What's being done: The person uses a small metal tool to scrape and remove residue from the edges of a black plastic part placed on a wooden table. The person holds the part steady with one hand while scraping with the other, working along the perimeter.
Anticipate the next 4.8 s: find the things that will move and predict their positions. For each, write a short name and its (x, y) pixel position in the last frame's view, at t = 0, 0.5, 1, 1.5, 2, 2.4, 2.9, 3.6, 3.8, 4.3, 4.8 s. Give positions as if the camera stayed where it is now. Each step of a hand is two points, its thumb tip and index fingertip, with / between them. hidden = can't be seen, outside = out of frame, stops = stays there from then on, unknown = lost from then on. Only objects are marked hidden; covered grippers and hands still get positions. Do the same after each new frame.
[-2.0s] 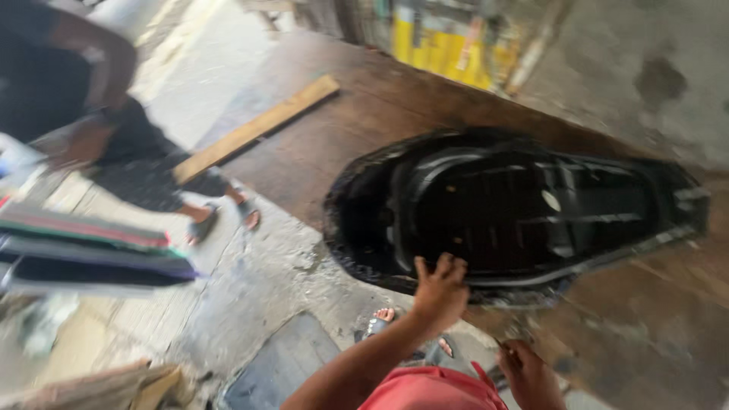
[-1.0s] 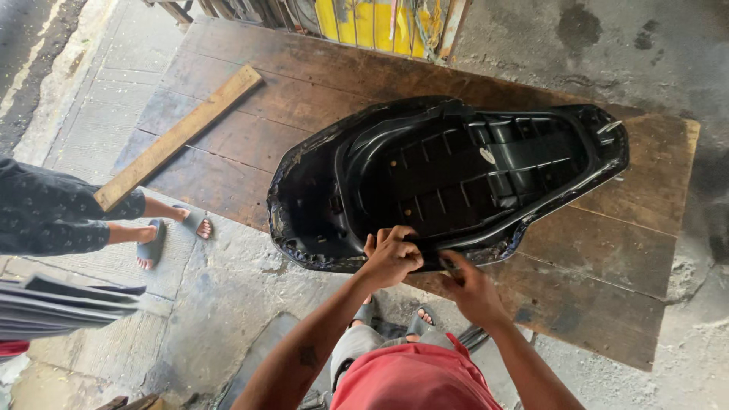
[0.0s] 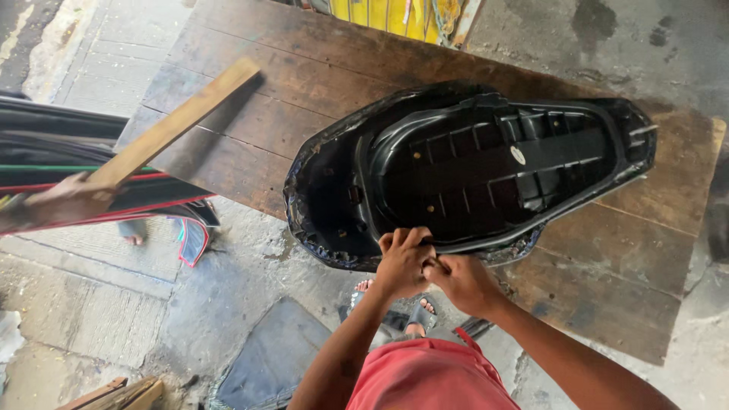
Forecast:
black plastic motorcycle seat base: (464, 175) (467, 173) (462, 179) (468, 168) (485, 172) (490, 172) (491, 170) (485, 179) (487, 174) (483, 178) (472, 187)
small metal scraping tool: (439, 265) (475, 225) (478, 229) (498, 227) (449, 303) (445, 305) (446, 291) (442, 302) (442, 297) (436, 301) (429, 305)
left hand: (428, 271)/(428, 261) (410, 257)/(411, 257) (365, 230)/(363, 247) (387, 142)/(359, 102) (410, 156)/(389, 117) (412, 161)/(394, 123) (412, 163)/(392, 125) (408, 165)/(393, 125) (410, 158)/(397, 116) (404, 160)/(389, 119) (391, 157)/(379, 116)
right hand: (424, 274)/(439, 282) (461, 231)/(479, 235) (478, 228)/(488, 239) (489, 225)/(504, 228) (446, 296)/(445, 297) (436, 298)/(432, 302) (447, 294)/(447, 301) (445, 300)/(440, 313) (448, 299)/(442, 315) (433, 300)/(431, 311) (426, 302)/(423, 306)

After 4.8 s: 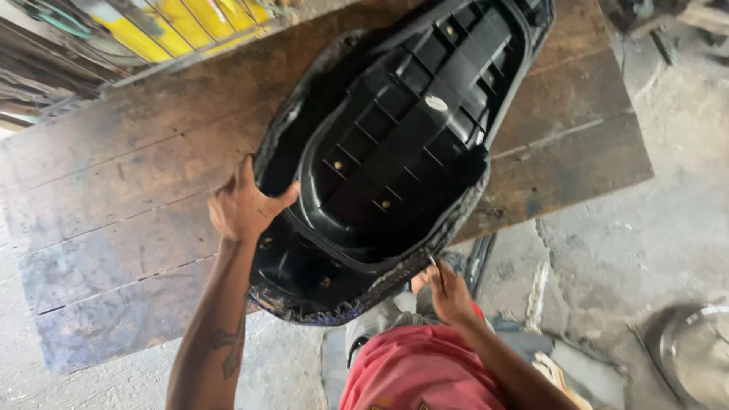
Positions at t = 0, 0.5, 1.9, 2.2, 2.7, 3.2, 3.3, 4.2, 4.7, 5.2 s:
black plastic motorcycle seat base: (393, 148) (394, 143) (398, 154) (399, 160) (398, 157) (396, 164) (400, 166) (393, 162) (387, 147) (379, 146)
small metal scraping tool: (436, 268) (444, 244) (448, 272) (452, 278) (461, 263) (454, 268) (460, 272) (456, 266) (467, 236) (472, 229)
left hand: (296, 187)/(248, 160) (306, 185)/(254, 158) (307, 191)/(265, 162) (303, 185)/(261, 157) (303, 184)/(262, 156) (300, 188)/(260, 160) (301, 188)/(260, 161) (299, 183)/(259, 161) (296, 182)/(253, 163) (293, 180)/(250, 149)
right hand: (432, 270)/(432, 270) (444, 247)/(451, 248) (446, 277)/(447, 283) (452, 283)/(452, 293) (461, 264)/(474, 276) (462, 271)/(463, 283) (458, 281)/(461, 283) (454, 271)/(462, 274) (466, 242)/(463, 245) (472, 233)/(477, 222)

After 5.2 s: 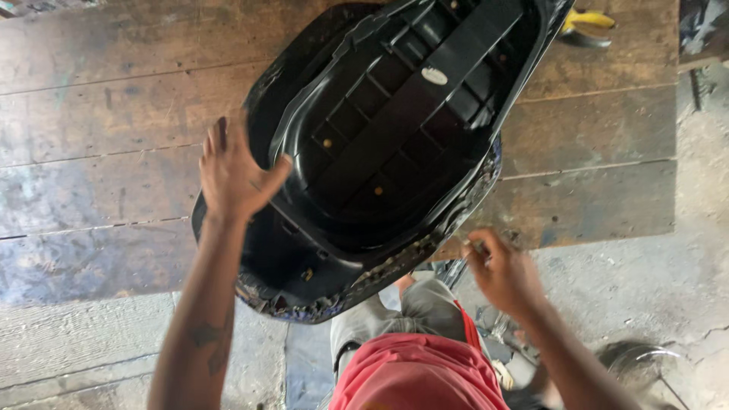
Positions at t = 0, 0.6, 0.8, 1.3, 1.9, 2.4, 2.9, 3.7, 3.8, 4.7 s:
black plastic motorcycle seat base: (390, 134) (396, 144) (394, 146) (393, 148) (393, 139) (396, 153) (394, 152) (392, 149) stops
small metal scraping tool: (467, 243) (455, 248) (456, 251) (469, 262) (417, 285) (421, 296) (415, 302) (420, 295) (417, 292) (410, 297)
left hand: (285, 154)/(239, 107) (414, 166)/(398, 113) (411, 165)/(394, 117) (399, 153)/(387, 117) (399, 143)/(387, 107) (306, 134)/(264, 78) (308, 127)/(265, 82) stops
right hand: (467, 247)/(474, 237) (458, 248)/(459, 245) (458, 262)/(461, 258) (470, 273)/(473, 266) (424, 293)/(430, 289) (425, 299)/(432, 306) (418, 310)/(425, 311) (422, 301)/(432, 302) (419, 297)/(427, 301) (414, 302)/(421, 305)

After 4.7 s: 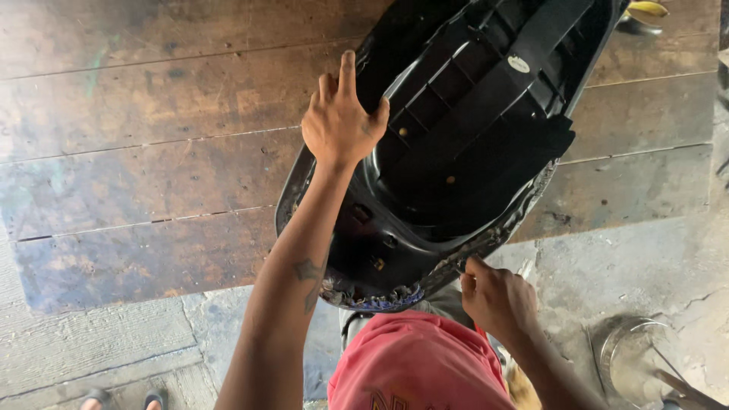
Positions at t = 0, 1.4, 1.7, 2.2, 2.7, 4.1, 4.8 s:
black plastic motorcycle seat base: (458, 125) (456, 119) (458, 124) (456, 119) (459, 118) (410, 101) (413, 102)
small metal scraping tool: (461, 272) (449, 272) (443, 281) (448, 277) (452, 282) (466, 257) (467, 271)
left hand: (380, 99)/(344, 52) (380, 88)/(344, 42) (386, 94)/(349, 47) (381, 87)/(343, 42) (383, 90)/(346, 42) (337, 142)/(270, 86) (332, 154)/(271, 89)
right hand: (466, 277)/(472, 279) (452, 275)/(464, 277) (440, 276)/(450, 284) (450, 281)/(462, 283) (455, 291)/(465, 292) (471, 263)/(479, 259) (463, 270)/(470, 269)

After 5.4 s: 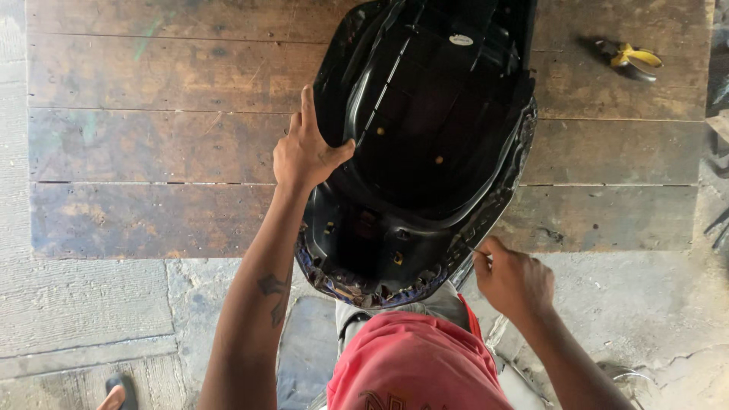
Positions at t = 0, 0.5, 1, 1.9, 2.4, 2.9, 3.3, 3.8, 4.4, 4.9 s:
black plastic motorcycle seat base: (427, 110) (429, 112) (425, 107) (429, 107) (433, 109) (432, 121) (436, 118) (444, 109) (429, 112) (439, 111)
small metal scraping tool: (475, 253) (472, 254) (474, 250) hidden hidden hidden hidden (550, 302) (504, 231) (513, 230)
left hand: (349, 148)/(300, 86) (349, 152)/(301, 89) (348, 149)/(299, 88) (347, 148)/(299, 91) (393, 162)/(387, 93) (436, 187)/(458, 143) (443, 182)/(467, 139) (461, 262)/(465, 242) (453, 268)/(453, 266) (478, 268)/(464, 263)
right hand: (476, 255)/(486, 254) (470, 256)/(480, 259) (476, 254)/(482, 260) (472, 234)/(495, 265) (482, 236)/(498, 257) (450, 278)/(476, 292) (445, 327)/(459, 337) (524, 305)/(542, 304) (490, 235)/(484, 228) (503, 233)/(495, 230)

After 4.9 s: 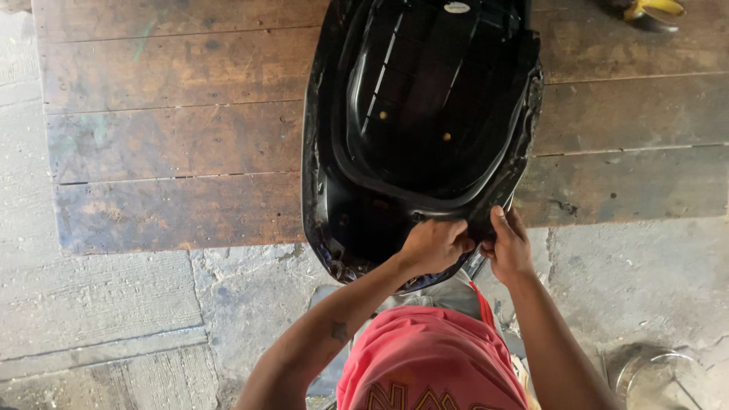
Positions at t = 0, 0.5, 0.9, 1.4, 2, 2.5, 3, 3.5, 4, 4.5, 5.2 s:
black plastic motorcycle seat base: (426, 85) (415, 88) (414, 96) (404, 88) (412, 76) (412, 77) (413, 81) (411, 82) (409, 77) (409, 74) (410, 67)
small metal scraping tool: (509, 205) (512, 200) (504, 211) (491, 240) (474, 253) (481, 248) (485, 255) (466, 250) (476, 251) (469, 249) (466, 250)
left hand: (473, 245)/(460, 242) (457, 250)/(445, 253) (431, 295)/(443, 273) (388, 253)/(383, 229) (328, 179)/(302, 158) (344, 141)/(302, 111) (355, 144)/(313, 133) (355, 141)/(308, 131) (357, 139)/(311, 129) (353, 135)/(308, 126) (355, 136)/(307, 121)
right hand: (499, 209)/(492, 206) (486, 209)/(495, 214) (485, 217)/(488, 224) (487, 248)/(493, 240) (475, 261)/(481, 250) (479, 251)/(484, 245) (483, 255)/(489, 253) (465, 255)/(472, 253) (475, 251)/(484, 251) (466, 256)/(473, 254) (462, 254)/(469, 254)

